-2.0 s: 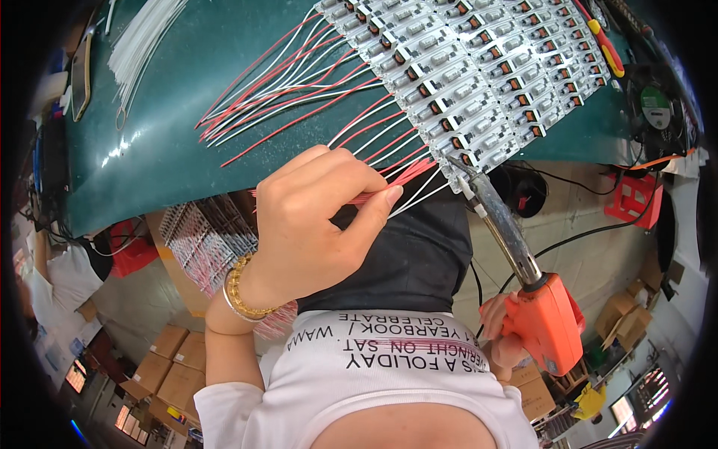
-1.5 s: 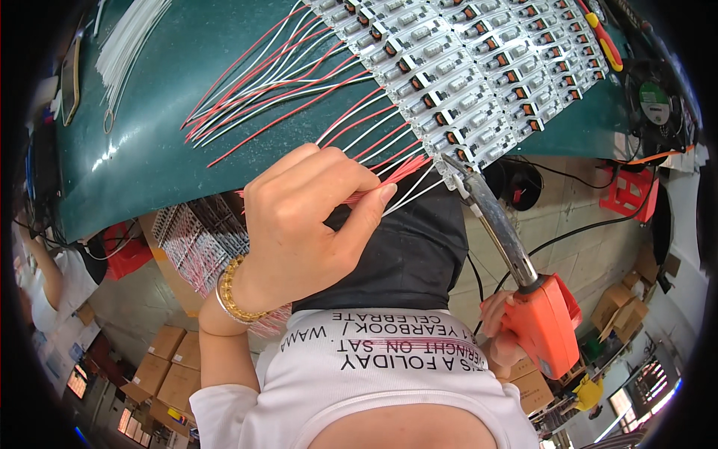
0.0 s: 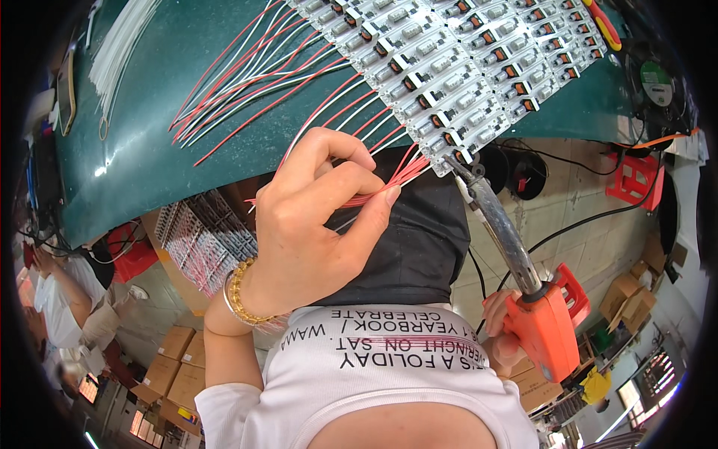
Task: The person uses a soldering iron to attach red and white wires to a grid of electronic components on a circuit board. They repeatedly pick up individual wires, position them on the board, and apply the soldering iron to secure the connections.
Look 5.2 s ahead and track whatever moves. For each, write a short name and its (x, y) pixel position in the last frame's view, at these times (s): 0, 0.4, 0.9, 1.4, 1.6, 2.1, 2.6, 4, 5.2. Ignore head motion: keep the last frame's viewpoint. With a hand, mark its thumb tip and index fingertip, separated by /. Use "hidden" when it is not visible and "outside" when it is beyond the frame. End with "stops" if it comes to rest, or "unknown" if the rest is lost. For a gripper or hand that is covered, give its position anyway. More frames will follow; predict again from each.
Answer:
orange soldering gun: (535, 303) (532, 304) (535, 307) (536, 307) (543, 301) hidden (602, 119) (573, 129) (563, 121)
white circuit board panel: (462, 47) (462, 47) (462, 47) (462, 47) (455, 47) (475, 20) stops
small bunch of red wires: (377, 192) (387, 201) (388, 202) (389, 200) (382, 203) (238, 88) outside outside outside
left hand: (380, 194)/(376, 191) (389, 205)/(385, 199) (391, 204)/(384, 199) (392, 204)/(386, 199) (387, 204)/(380, 200) (248, 94)/(248, 89) outside outside outside
right hand: (483, 339)/(492, 313) (486, 354)/(496, 310) (489, 360)/(498, 328) (490, 353)/(511, 295) (505, 356)/(525, 281) (645, 60)/(633, 72) (596, 203)/(570, 129) (565, 209)/(556, 153) (544, 203)/(546, 142)

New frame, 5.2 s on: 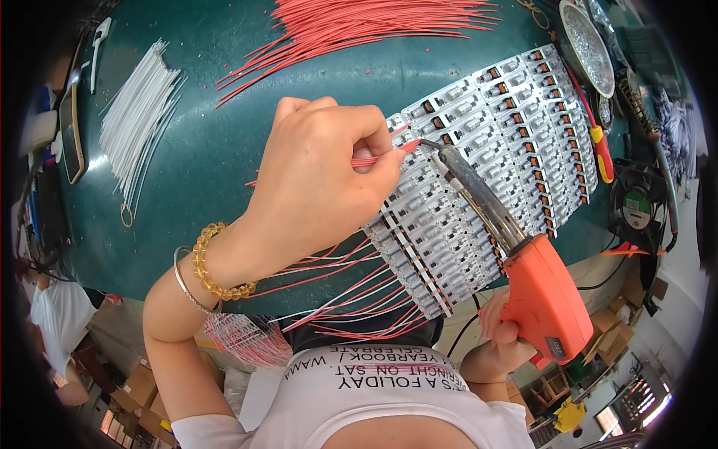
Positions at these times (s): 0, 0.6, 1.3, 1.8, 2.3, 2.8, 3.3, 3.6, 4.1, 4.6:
orange soldering gun: (532, 267) (545, 275) (527, 282) (540, 284) (541, 293) (531, 293) (526, 302) (532, 296) (524, 303) (529, 304)
small bunch of red wires: (363, 162) (357, 162) (372, 174) (370, 166) (386, 174) (379, 177) (383, 176) (384, 175) (385, 173) (424, 195)
left hand: (393, 159)/(371, 160) (393, 160)/(373, 163) (393, 167)/(382, 170) (393, 165)/(389, 161) (401, 179)/(398, 174) (405, 176)/(399, 173) (407, 175)/(400, 172) (407, 176)/(400, 171) (407, 175)/(400, 169) (405, 205)/(407, 208)
right hand: (495, 338)/(516, 272) (522, 345)/(521, 272) (488, 329)/(499, 302) (510, 348)/(517, 283) (519, 349)/(518, 291) (506, 355)/(510, 296) (482, 335)/(483, 324) (491, 356)/(509, 296) (478, 336)/(482, 309) (511, 358)/(507, 299)

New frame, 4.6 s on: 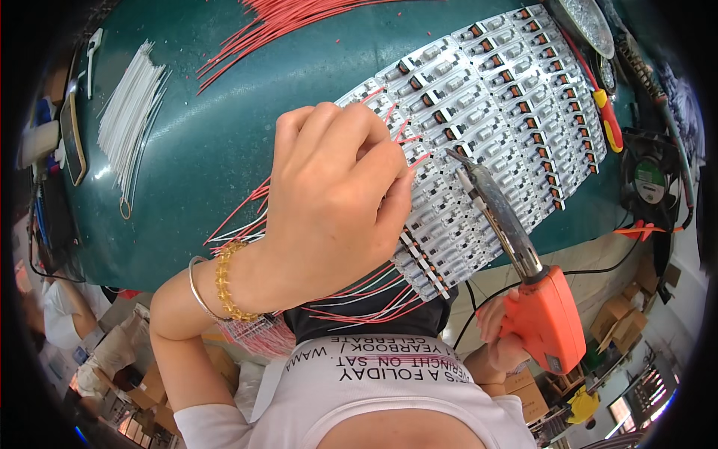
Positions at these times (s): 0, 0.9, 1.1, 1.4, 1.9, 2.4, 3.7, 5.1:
orange soldering gun: (537, 287) (529, 290) (531, 289) (519, 285) (537, 293) (530, 296) (544, 285) (525, 308)
small bunch of red wires: (413, 165) (421, 159) (419, 158) (416, 156) (415, 155) (428, 174) hidden hidden
small bunch of red wires: hidden hidden hidden hidden hidden hidden outside (420, 195)
left hand: (394, 177)/(394, 178) (392, 172)/(394, 176) (396, 161)/(400, 164) (396, 159)/(396, 166) (398, 161)/(397, 165) (410, 178)/(412, 184) outside (408, 200)/(409, 206)
right hand: (518, 346)/(514, 282) (493, 346)/(478, 310) (488, 334)/(491, 293) (473, 316)/(471, 299) (488, 343)/(505, 286) (496, 350)/(497, 304) (512, 339)/(521, 273) (488, 358)/(484, 335)

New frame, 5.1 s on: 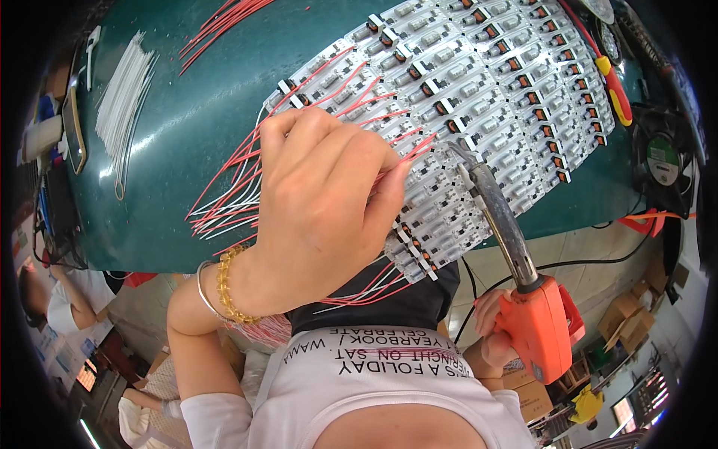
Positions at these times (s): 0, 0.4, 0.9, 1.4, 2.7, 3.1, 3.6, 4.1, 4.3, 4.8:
orange soldering gun: (530, 296) (538, 301) (680, 135) (540, 308) (524, 308) (527, 312) (520, 309) (539, 313) (546, 317) (521, 315)
small bunch of red wires: (402, 161) (403, 159) (413, 173) (406, 189) (426, 190) (427, 191) (428, 190) (435, 187) (448, 210) (444, 202)
left hand: (389, 168)/(388, 172) (387, 165)/(385, 170) (397, 176)/(388, 182) (402, 188)/(395, 199) (406, 194)/(409, 200) (410, 196)/(407, 203) (410, 195)/(407, 203) (406, 196)/(412, 195) (424, 211)/(429, 212) (430, 205)/(432, 215)
right hand: (487, 351)/(485, 326) (487, 361)/(509, 287) (657, 154)/(642, 144) (495, 361)/(509, 296) (477, 341)/(488, 313) (480, 358)/(497, 311) (478, 353)/(490, 305) (494, 369)/(514, 296) (505, 371)/(518, 296) (485, 366)/(499, 312)

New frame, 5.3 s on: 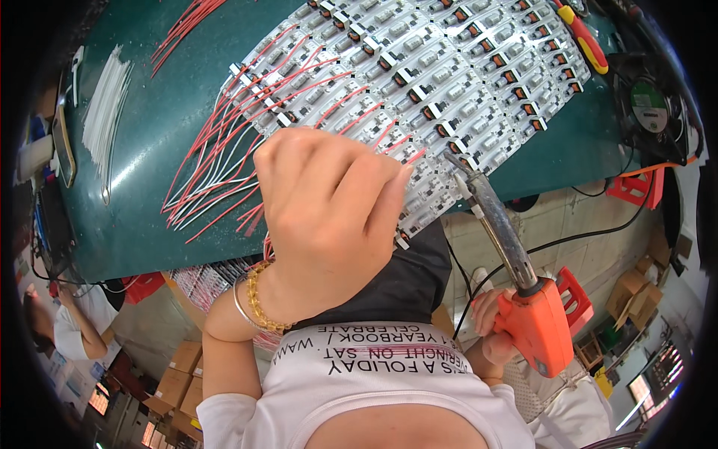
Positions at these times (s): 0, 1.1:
small bunch of red wires: (408, 163) (425, 175)
left hand: (390, 171)/(390, 177) (401, 183)/(402, 183)
right hand: (499, 344)/(488, 305) (480, 333)/(473, 321)

